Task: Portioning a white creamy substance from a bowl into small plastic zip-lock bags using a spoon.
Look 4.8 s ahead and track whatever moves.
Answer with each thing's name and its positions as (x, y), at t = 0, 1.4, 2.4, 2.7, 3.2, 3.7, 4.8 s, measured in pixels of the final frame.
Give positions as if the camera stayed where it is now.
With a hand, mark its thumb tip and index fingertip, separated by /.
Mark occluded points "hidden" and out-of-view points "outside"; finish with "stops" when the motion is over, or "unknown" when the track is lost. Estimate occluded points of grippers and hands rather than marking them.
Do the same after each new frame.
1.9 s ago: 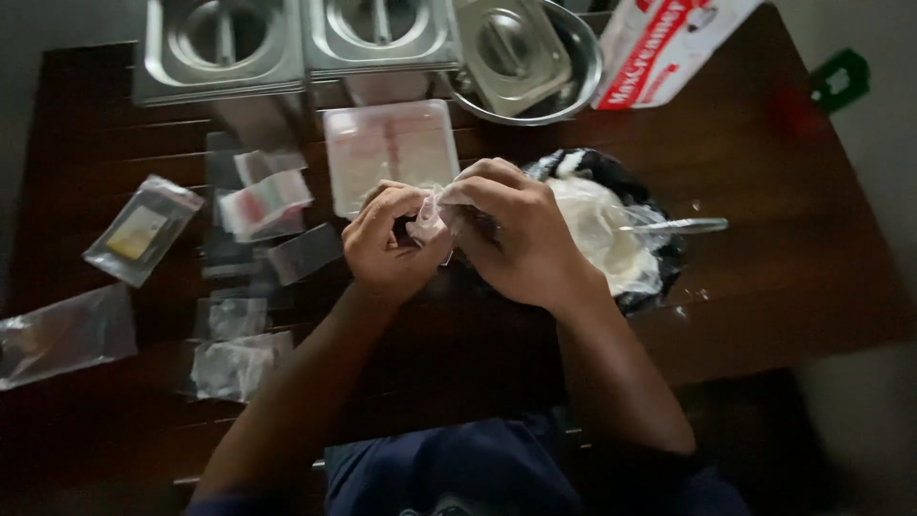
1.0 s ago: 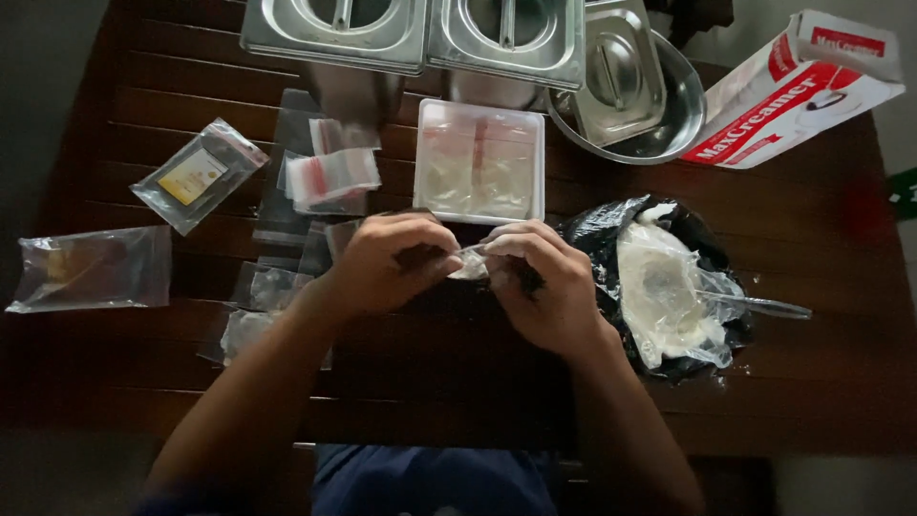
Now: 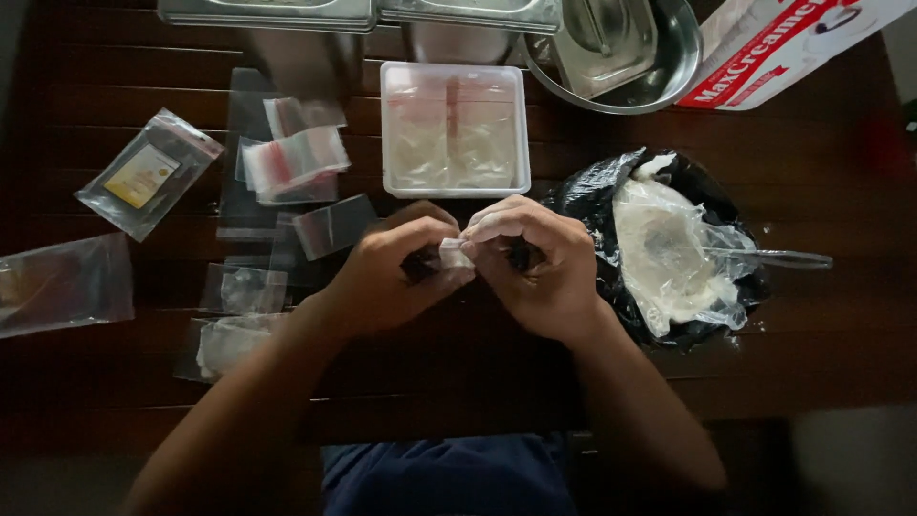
small zip-lock bag filled with white powder: (456, 255) (473, 258) (463, 265) (455, 250) (457, 256) (457, 239) (439, 234)
left hand: (471, 265)/(466, 248) (473, 283)/(475, 285) (477, 288)/(458, 301) (469, 274)/(452, 285) (448, 235)/(455, 224) (438, 226)/(447, 220) (417, 215)/(426, 208)
right hand: (469, 238)/(466, 244) (489, 213)/(479, 226) (472, 231)/(469, 225) (465, 239)/(465, 203) (465, 234)/(462, 224) (482, 225)/(467, 224) (468, 225)/(463, 226)

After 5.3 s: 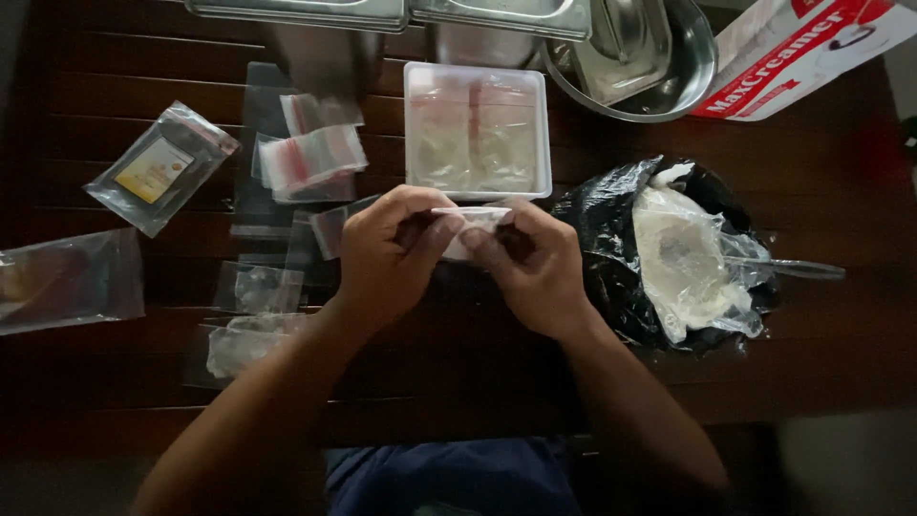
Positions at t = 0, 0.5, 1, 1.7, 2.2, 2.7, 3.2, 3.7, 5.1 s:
small zip-lock bag filled with white powder: (467, 231) (516, 146) (511, 137) stops
small clear zip-lock bag: (246, 348) (246, 348) (246, 348) (246, 348) (246, 348) (246, 348) (246, 348) (273, 375) (520, 252)
left hand: (448, 216)/(449, 204) (438, 213)/(438, 191) (438, 212)/(444, 191) (438, 219)/(447, 197) (471, 250)/(488, 239) (308, 316)/(318, 299) (279, 409)/(299, 337) (278, 399)/(301, 328) (489, 236)/(504, 217)
right hand: (470, 232)/(493, 234) (528, 142)/(542, 128) (521, 150)/(528, 148) (474, 200)/(493, 170) (472, 248)/(471, 224) (441, 294)/(438, 260) (442, 310)/(430, 271) (444, 312)/(436, 271) (533, 242)/(531, 248)

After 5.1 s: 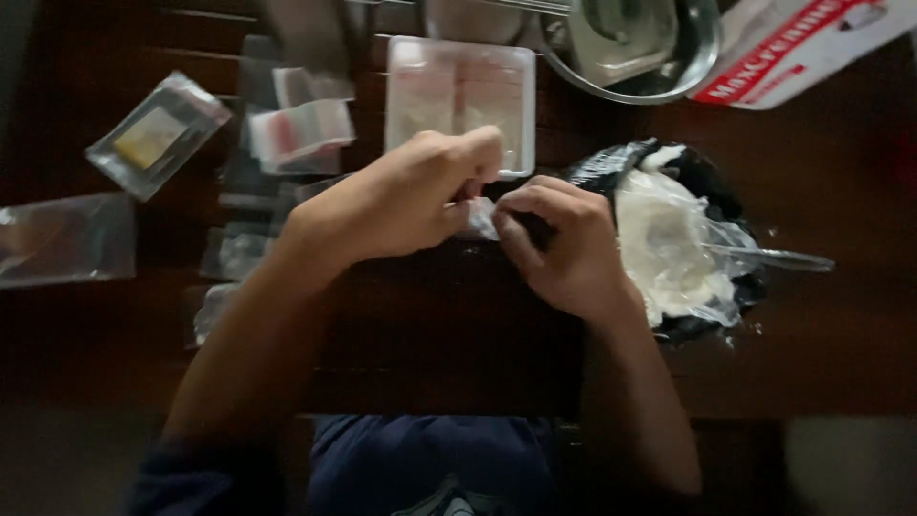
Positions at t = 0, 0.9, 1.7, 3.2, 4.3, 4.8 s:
small clear zip-lock bag: (477, 218) (504, 186) (513, 194) (546, 207) (747, 226) (729, 230)
metal spoon: (752, 255) (752, 255) (752, 255) (752, 255) (734, 249) (759, 266)
left hand: (458, 206)/(469, 186) (518, 225)/(510, 152) (524, 237)/(518, 169) (524, 231)/(531, 184) (680, 254)/(717, 204) (663, 260)/(701, 211)
right hand: (500, 213)/(497, 219) (520, 185)/(516, 193) (520, 191)/(520, 178) (663, 171)/(660, 155) (762, 249)/(758, 241) (813, 262)/(801, 261)

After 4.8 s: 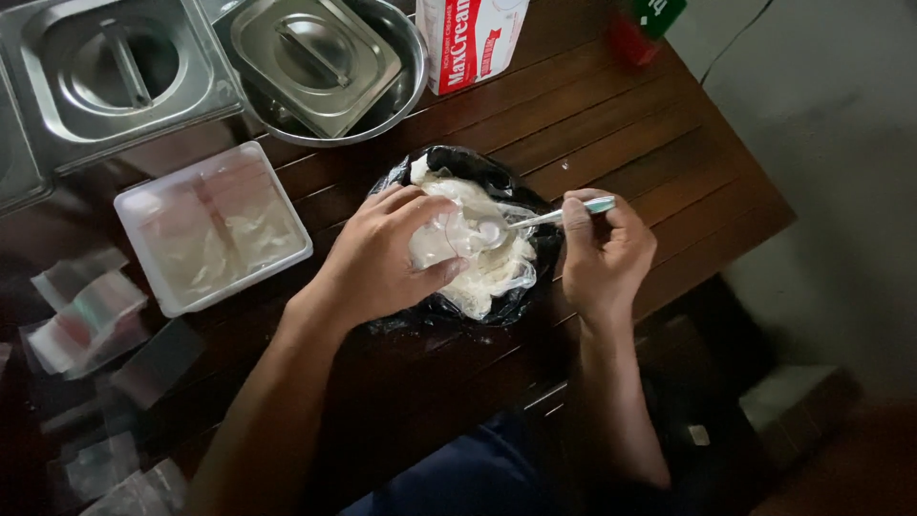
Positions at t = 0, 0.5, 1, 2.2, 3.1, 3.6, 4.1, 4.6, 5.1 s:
small clear zip-lock bag: (441, 239) (497, 259) (447, 253) (460, 242) (438, 238) (439, 230) (412, 227) (417, 237) (432, 238)
metal spoon: (542, 219) (568, 224) (570, 222) (549, 218) (484, 228) (554, 199) (545, 215) (522, 217) (573, 216)
left hand: (454, 264)/(457, 209) (513, 281)/(515, 227) (452, 275)/(455, 230) (467, 269)/(463, 217) (475, 233)/(446, 195) (474, 239)/(445, 198) (437, 231)/(428, 189) (433, 251)/(436, 208) (442, 260)/(439, 213)
right hand: (571, 198)/(565, 200) (604, 203)/(597, 201) (610, 202)/(602, 202) (588, 194)/(580, 191) (491, 220)/(492, 209) (612, 179)/(602, 170) (579, 189)/(573, 184) (551, 195)/(548, 194) (618, 195)/(612, 193)

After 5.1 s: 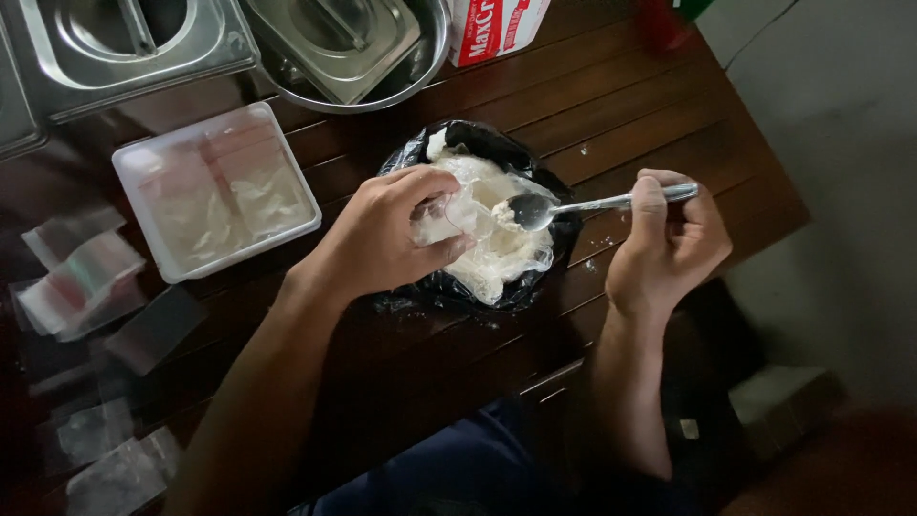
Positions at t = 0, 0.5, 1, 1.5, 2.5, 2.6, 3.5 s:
small clear zip-lock bag: (449, 218) (450, 220) (446, 222) (438, 198) (420, 205) (425, 202) (440, 202)
metal spoon: (595, 204) (616, 197) (569, 189) (500, 186) (505, 187) (558, 163) (529, 208)
left hand: (457, 241)/(458, 192) (470, 246)/(458, 196) (478, 243)/(459, 202) (475, 210)/(440, 161) (461, 204)/(412, 164) (464, 207)/(422, 164) (464, 211)/(438, 158)
right hand: (646, 184)/(639, 182) (681, 177)/(663, 176) (623, 159)/(612, 154) (534, 171)/(534, 152) (570, 176)/(541, 198) (635, 136)/(615, 126) (557, 182)/(551, 176)

